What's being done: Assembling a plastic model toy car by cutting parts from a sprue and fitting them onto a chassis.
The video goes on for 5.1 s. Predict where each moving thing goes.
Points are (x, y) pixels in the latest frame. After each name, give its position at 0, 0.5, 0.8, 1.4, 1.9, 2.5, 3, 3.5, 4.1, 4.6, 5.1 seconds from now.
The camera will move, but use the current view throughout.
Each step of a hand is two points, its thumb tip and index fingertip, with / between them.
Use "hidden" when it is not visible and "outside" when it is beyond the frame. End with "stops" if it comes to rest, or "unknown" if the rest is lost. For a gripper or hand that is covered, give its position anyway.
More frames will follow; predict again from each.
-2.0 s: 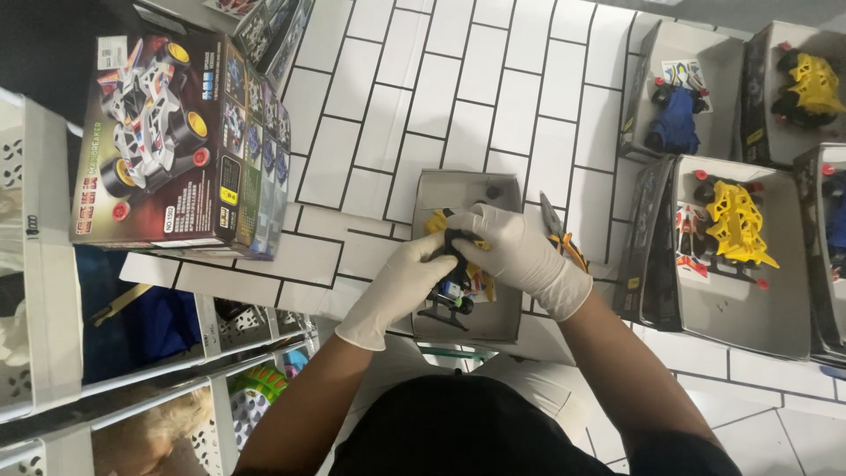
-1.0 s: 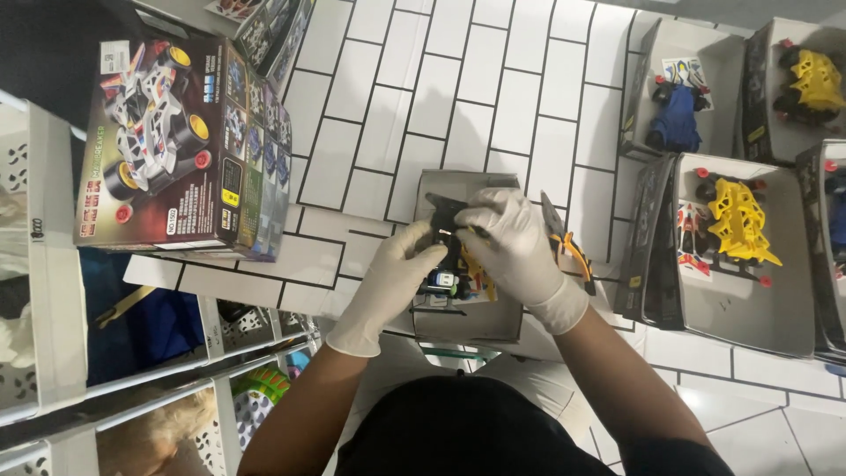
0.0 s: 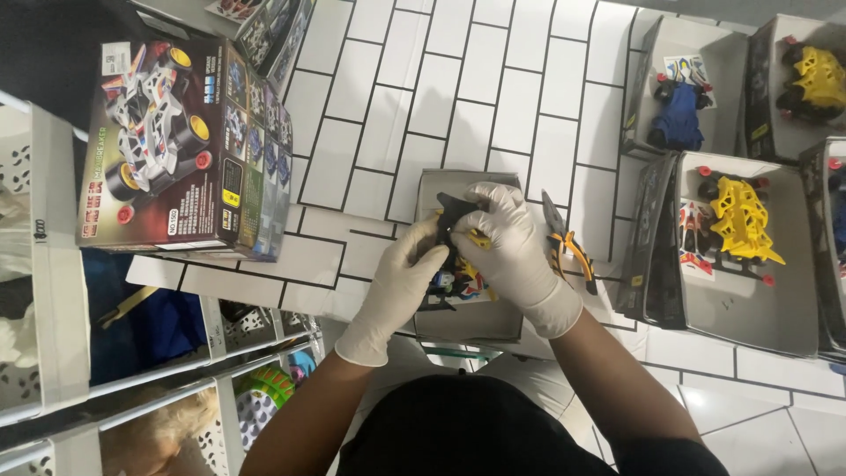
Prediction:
black toy car chassis: (448, 251) (444, 238) (462, 247) (437, 230) (406, 224) (438, 278) (436, 282) (436, 282) (436, 282) (435, 251) (469, 219)
left hand: (450, 244)/(452, 222) (454, 236)/(453, 214) (457, 250)/(459, 226) (435, 235)/(445, 214) (443, 247)/(421, 217) (480, 258)/(497, 216) (481, 220)/(482, 213) (485, 203)/(481, 205) (471, 222)/(473, 199) (448, 216)/(438, 210) (453, 264)/(443, 251)
right hand: (457, 233)/(458, 227) (487, 228)/(480, 214) (466, 242)/(463, 231) (480, 240)/(488, 213) (521, 246)/(511, 235) (490, 246)/(486, 230) (489, 222)/(487, 211) (490, 215)/(490, 205) (496, 210)/(493, 201) (509, 217)/(496, 207) (507, 228)/(520, 205)

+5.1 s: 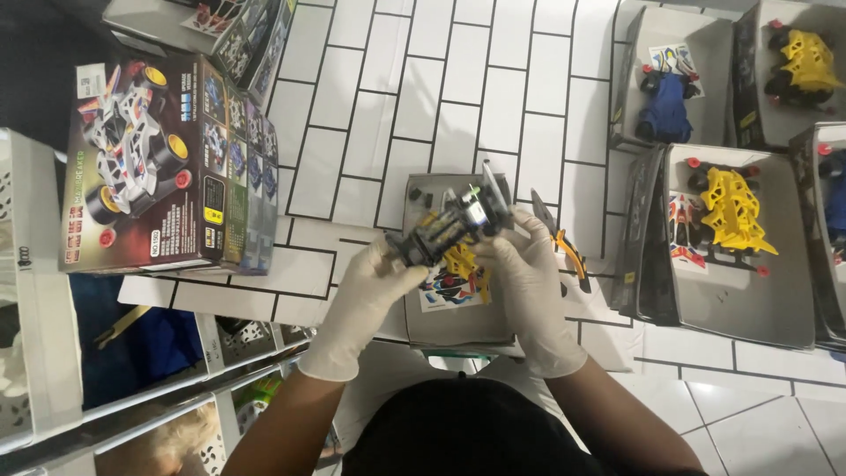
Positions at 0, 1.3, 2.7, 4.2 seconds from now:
black toy car chassis: (449, 227) (430, 300) (380, 271) (428, 308)
thin metal axle: hidden (472, 278) (492, 270) hidden
left hand: (435, 274)/(425, 261) (465, 292)/(464, 244) (394, 237)/(395, 224) (465, 270)/(467, 220)
right hand: (490, 235)/(504, 209) (474, 271)/(477, 269) (506, 285)/(498, 288) (456, 255)/(456, 234)

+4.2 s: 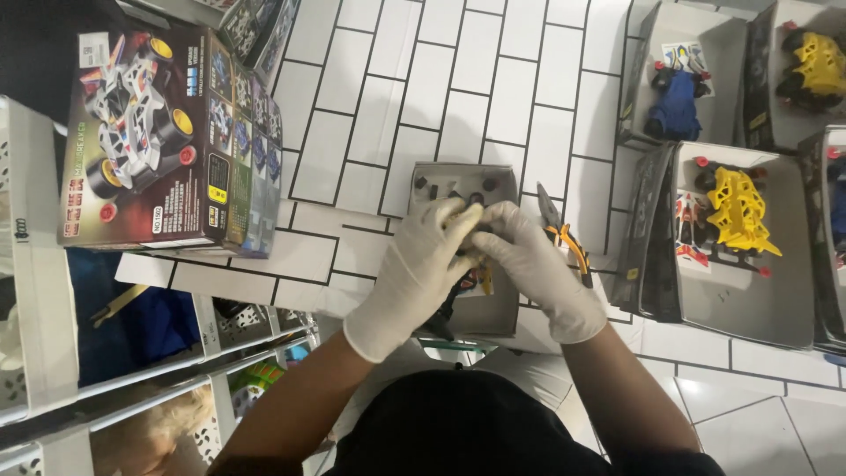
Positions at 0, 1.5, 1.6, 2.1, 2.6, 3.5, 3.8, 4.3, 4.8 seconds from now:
black toy car chassis: (443, 307) (443, 307) (443, 307) (450, 272) (451, 192) (450, 246) (453, 246) (449, 239) (443, 241)
left hand: (473, 258)/(477, 208) (443, 239)/(438, 211) (440, 269)/(423, 246) (446, 276)/(443, 256) (377, 202)/(412, 170) (452, 240)/(449, 216) (451, 239)/(449, 221) (448, 234)/(429, 205) (493, 284)/(484, 283)
right hand: (465, 243)/(464, 222) (484, 219)/(475, 197) (476, 231)/(466, 216) (473, 245)/(464, 222) (496, 230)/(496, 225) (472, 271)/(468, 262) (469, 277)/(472, 267) (485, 280)/(478, 267) (494, 269)/(483, 254)

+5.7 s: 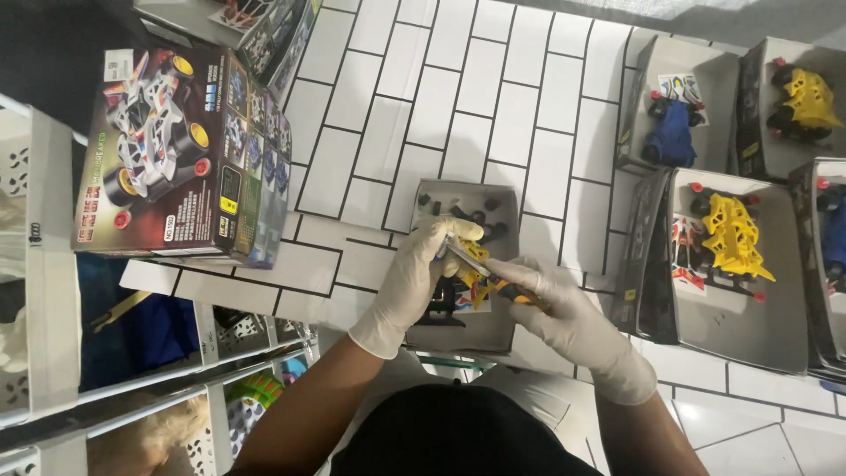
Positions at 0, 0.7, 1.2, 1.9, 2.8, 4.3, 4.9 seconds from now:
black toy car chassis: (443, 294) (443, 294) (443, 294) (443, 294) (463, 250) (453, 245) (443, 245)
orange-handled pliers: (492, 278) (496, 269) (487, 262) (562, 251) (564, 262) stops
left hand: (437, 221)/(475, 227) (443, 217)/(460, 225) (462, 214)/(467, 189) (442, 251)/(431, 226) (480, 260)/(483, 218) (431, 235)/(437, 207) (436, 232)/(442, 195)
right hand: (516, 308)/(486, 262) (484, 298)/(474, 254) (478, 286)/(485, 241) (543, 276)/(562, 240) (483, 280)/(481, 263) (470, 269)/(465, 271) (474, 265)/(451, 257)

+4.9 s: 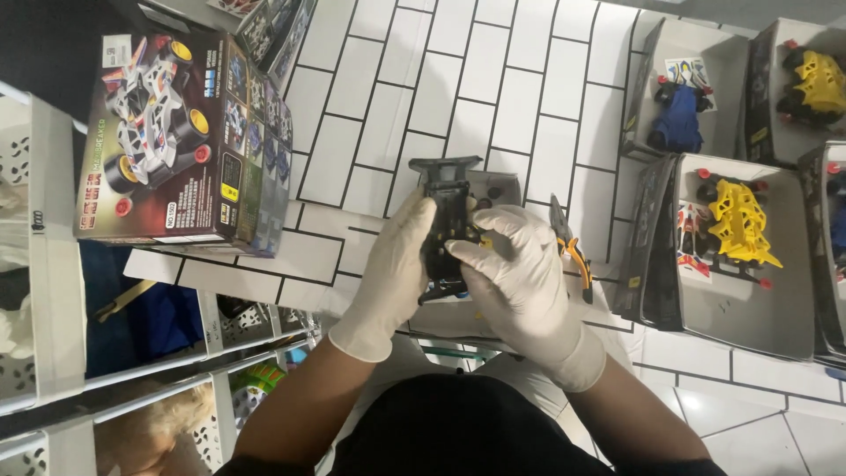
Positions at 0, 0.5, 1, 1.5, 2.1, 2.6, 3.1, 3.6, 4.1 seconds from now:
black toy car chassis: (446, 227) (452, 232) (444, 231) (444, 232) (440, 238) (433, 226) (475, 243) stops
gray cardboard box tray: (468, 257) (468, 257) (468, 257) (468, 257) (468, 257) (468, 257) (466, 254) (501, 247) (508, 243)
left hand: (438, 216)/(444, 179) (425, 219)/(429, 195) (420, 208)/(426, 185) (431, 205)/(433, 180) (423, 208)/(424, 181) (422, 203)/(413, 184) (422, 250)/(406, 226) (446, 239)/(441, 236) (448, 231)/(442, 223)
right hand: (477, 251)/(454, 242) (458, 253)/(447, 245) (456, 249)/(443, 243) (457, 249)/(445, 251) (462, 247)/(453, 256) (493, 239)/(494, 229) (499, 274)/(523, 269) (551, 255)/(560, 255) (572, 250)/(574, 250)

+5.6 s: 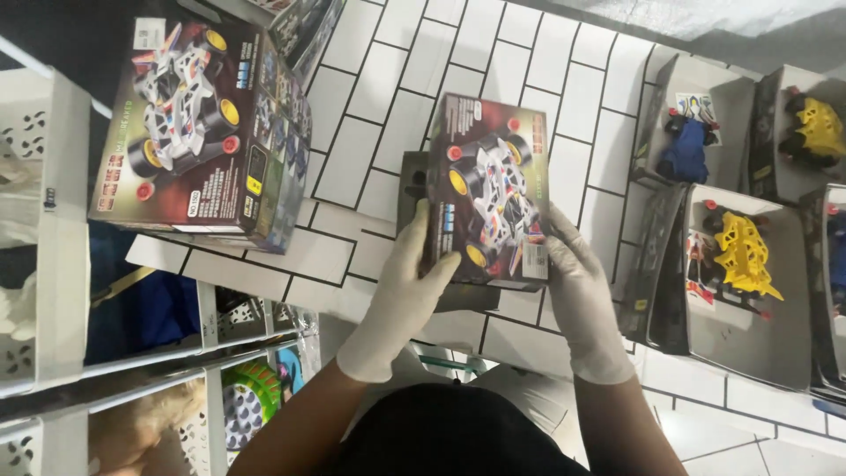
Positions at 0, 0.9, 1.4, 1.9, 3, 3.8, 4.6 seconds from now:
printed model car box lid: (492, 190) (460, 229) (473, 232) (476, 232) (471, 212) (465, 209) (404, 170)
left hand: (464, 256)/(427, 198) (421, 314)/(405, 305) (422, 309)/(426, 283) (422, 311)/(430, 280) (452, 297)/(448, 256) (452, 299)/(450, 254) (361, 251)/(332, 216)
right hand: (549, 228)/(547, 203) (492, 259)/(498, 231) (498, 281)/(512, 240) (509, 288)/(522, 254) (522, 302)/(542, 254) (512, 301)/(527, 252) (441, 268)/(458, 227)

